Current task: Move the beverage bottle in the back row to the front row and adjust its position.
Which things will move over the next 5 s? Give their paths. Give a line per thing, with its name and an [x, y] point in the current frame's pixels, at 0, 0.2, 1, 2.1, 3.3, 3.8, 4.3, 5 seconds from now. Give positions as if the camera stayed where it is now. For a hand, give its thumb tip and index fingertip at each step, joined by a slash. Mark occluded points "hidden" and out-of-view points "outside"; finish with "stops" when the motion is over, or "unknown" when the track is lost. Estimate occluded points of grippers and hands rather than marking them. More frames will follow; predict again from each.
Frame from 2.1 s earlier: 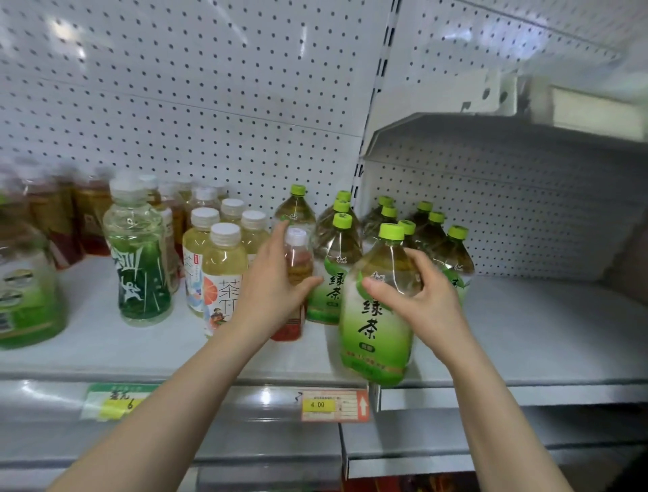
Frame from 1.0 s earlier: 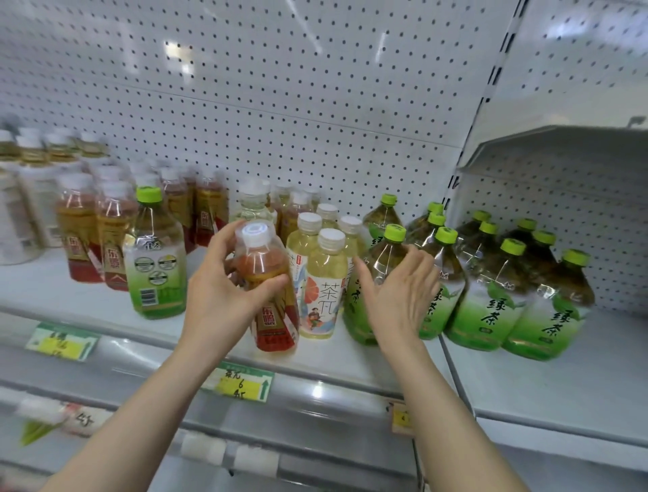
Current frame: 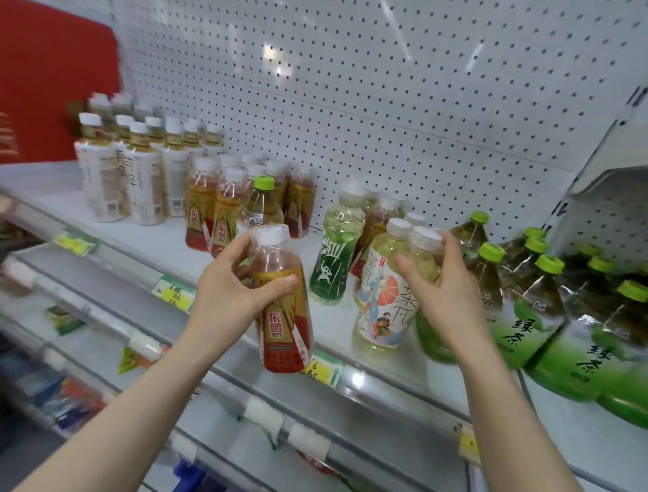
red and gold energy drink bottle: [280, 301] [265, 292] [233, 253] [154, 228] [195, 234] stops
green sports drink bottle with white cap: [337, 246] [337, 246] [315, 239] [206, 226] [74, 136] [23, 110] [98, 140] [122, 120]
green sports drink bottle with white cap: hidden hidden hidden hidden [121, 134] [121, 134] [121, 134] [145, 146]
pale yellow fruit tea bottle: [398, 291] [380, 291] [364, 281] stops
left hand: [295, 282]/[275, 234] [276, 274]/[256, 225] [220, 227]/[230, 180] [138, 201]/[131, 165] [58, 137]/[73, 120] [16, 113]/[21, 103] [96, 145]/[96, 133] [107, 135]/[102, 110]
right hand: [394, 256]/[425, 231] [370, 259]/[403, 238] [320, 194]/[359, 194] [186, 154]/[249, 153] [43, 63]/[79, 80] [81, 83]/[96, 73] [90, 107]/[100, 99] [127, 112]/[145, 106]

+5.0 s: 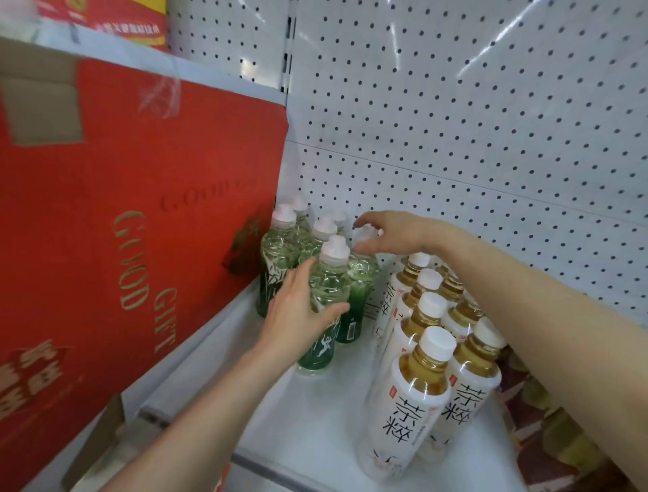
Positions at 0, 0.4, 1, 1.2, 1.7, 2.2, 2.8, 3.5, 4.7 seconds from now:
green sports drink bottle with white cap: [324, 304] [262, 294] [261, 286] [261, 287] [259, 304] [327, 352] hidden hidden hidden
green sports drink bottle with white cap: [356, 286] [323, 308] [306, 302] stops
left hand: [353, 304]/[317, 251] [281, 291]/[259, 247] [276, 285]/[258, 237] [272, 284]/[255, 239] [279, 276]/[269, 227] [645, 446]/outside [647, 429]/[642, 380] outside [593, 321]/[576, 303]
right hand: [353, 250]/[356, 227] [322, 276]/[323, 248] [313, 269]/[300, 243] [310, 259]/[304, 240] [395, 249]/[381, 212] outside outside outside outside

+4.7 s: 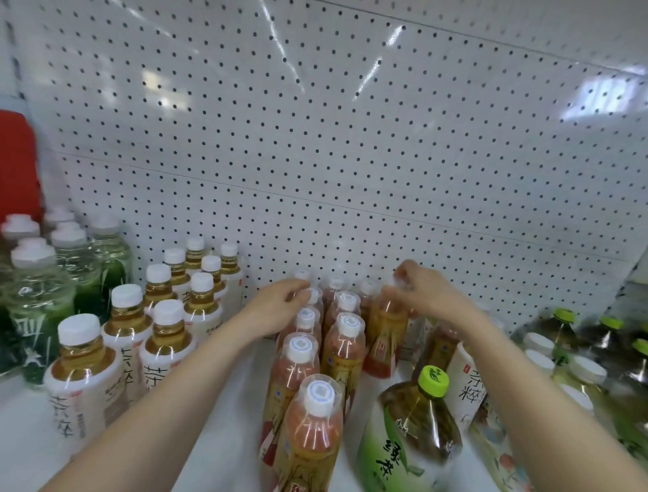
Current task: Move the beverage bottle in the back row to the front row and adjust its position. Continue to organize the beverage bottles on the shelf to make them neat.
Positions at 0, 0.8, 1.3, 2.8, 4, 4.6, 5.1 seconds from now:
red and gold energy drink bottle: [309, 441] [309, 441] [357, 355] [432, 411] stops
large green tea bottle with green cap: [410, 441] [410, 441] [410, 441] [410, 441] [386, 428] [400, 432] [391, 435]
white-label tea bottle: [468, 380] [468, 380] [468, 380] [468, 380] [536, 489] outside outside
red and gold energy drink bottle: hidden [446, 331] [446, 331] [446, 331] [446, 331] [446, 331] [449, 358]
red and gold energy drink bottle: [386, 330] [372, 324] hidden hidden hidden hidden hidden
left hand: [307, 292]/[309, 279] [301, 327]/[310, 313] [308, 363]/[315, 338] [309, 398]/[295, 336] [450, 398]/[412, 364] [448, 405]/[424, 352] [473, 348]/[432, 325]
right hand: [379, 290]/[396, 281] [326, 370]/[332, 358] [390, 276]/[389, 290] [442, 348]/[418, 351] [480, 406]/[475, 385] [595, 472]/[606, 432] [635, 451]/[638, 412]

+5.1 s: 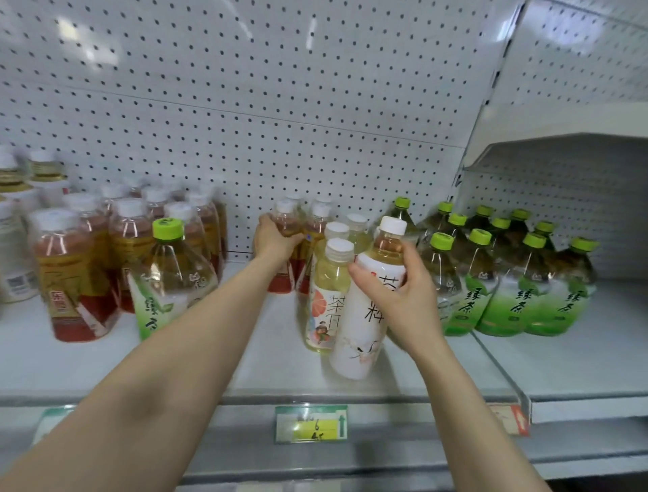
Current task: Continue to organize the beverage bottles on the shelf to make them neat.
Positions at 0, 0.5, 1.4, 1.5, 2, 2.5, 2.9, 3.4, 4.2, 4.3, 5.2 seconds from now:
large green tea bottle with green cap: [170, 284] [170, 284] [170, 284] [170, 284] [170, 284] [170, 284] [162, 311] [253, 303] [241, 290] stops
white-label tea bottle: [369, 300] [375, 329] [207, 247] [203, 248] [177, 244] stops
red and gold energy drink bottle: [285, 246] [252, 253] [82, 308] [82, 308] [68, 310] [62, 311] [46, 304] [46, 304] [13, 331] [8, 331] [167, 295]
red and gold energy drink bottle: [315, 246] [315, 246] [315, 246] [315, 246] [299, 251] [261, 290] [259, 293] [295, 331] [140, 284] [130, 283] [117, 289]
left hand: [304, 234]/[273, 220] [274, 223]/[228, 186] [121, 290]/[80, 250] [121, 293]/[81, 252] [119, 291]/[74, 249] [114, 284]/[85, 240] [185, 250]/[158, 195] [274, 238]/[265, 216] [17, 281]/[20, 237] [2, 277]/[14, 235] [112, 258]/[117, 215]
right hand: [352, 269]/[373, 243] [345, 264]/[356, 239] [204, 235]/[229, 214] [222, 216]/[240, 213] [281, 212]/[298, 212] [236, 240]/[271, 231] [239, 252]/[269, 225] [277, 273]/[300, 252] [95, 242]/[136, 211] [81, 238]/[129, 207] [147, 283]/[185, 241]

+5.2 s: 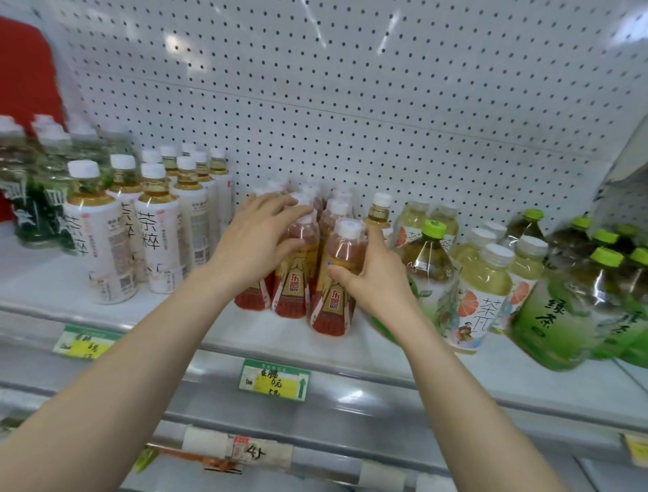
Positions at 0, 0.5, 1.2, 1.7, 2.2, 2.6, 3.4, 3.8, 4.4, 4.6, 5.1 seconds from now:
large green tea bottle with green cap: [422, 282] [422, 282] [422, 282] [431, 300] stops
white-label tea bottle: [378, 223] [378, 223] [378, 223] [379, 253] [397, 249] [318, 285] [132, 247] [134, 244] [136, 244] [136, 244] hidden
left hand: [303, 241]/[307, 206] [296, 247]/[302, 209] [332, 227]/[328, 194] [386, 217]/[386, 194] [399, 205]/[385, 199] [309, 212]/[303, 206] [96, 196]/[90, 154] [89, 194]/[89, 156] [169, 205]/[176, 178] [298, 245]/[309, 214] [488, 314]/[437, 248]
right hand: [327, 266]/[355, 233] [323, 256]/[348, 207] [403, 246]/[449, 214] [420, 281]/[449, 249] [417, 286]/[446, 251] [294, 283]/[303, 223] [106, 228]/[139, 201] [111, 230]/[141, 202] [293, 234]/[305, 208] [460, 265]/[480, 238] [470, 288]/[494, 256]

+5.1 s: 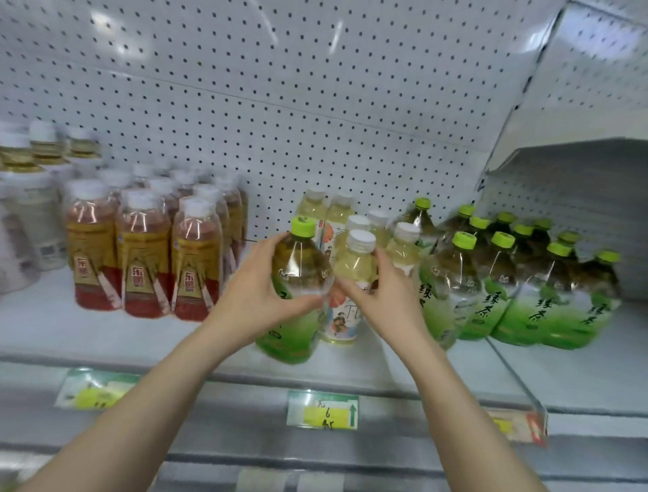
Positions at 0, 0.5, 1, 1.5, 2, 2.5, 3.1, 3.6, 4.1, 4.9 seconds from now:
large green tea bottle with green cap: [295, 292] [253, 284] [249, 288] stops
pale yellow fruit tea bottle: [349, 287] [302, 265] [302, 264] [292, 260] [299, 255] [297, 254] [310, 254] stops
pale yellow fruit tea bottle: [351, 233] [351, 233] [334, 260] [317, 231] [319, 204] stops
pale yellow fruit tea bottle: [378, 231] [378, 231] [378, 231] [378, 231] [363, 237] [342, 232] [347, 209] stops
pale yellow fruit tea bottle: [403, 254] [403, 254] [403, 254] [403, 254] [403, 254] [403, 254] [343, 243] [344, 239] [340, 250] [337, 257]
left hand: [329, 301]/[296, 234] [292, 286]/[241, 220] [320, 218]/[324, 198] [299, 232]/[307, 211] [313, 228]/[318, 210] [308, 225]/[316, 208] [320, 226]/[328, 208] [314, 200]/[318, 190] [298, 222]/[301, 212] [291, 223]/[280, 191]
right hand: [334, 276]/[365, 242] [289, 250]/[323, 223] [329, 232]/[334, 211] [309, 211]/[305, 198] [373, 225]/[384, 219] [339, 208]/[351, 199] [338, 223]/[350, 215] [344, 217]/[345, 205] [350, 223]/[338, 207] [337, 220]/[342, 207]

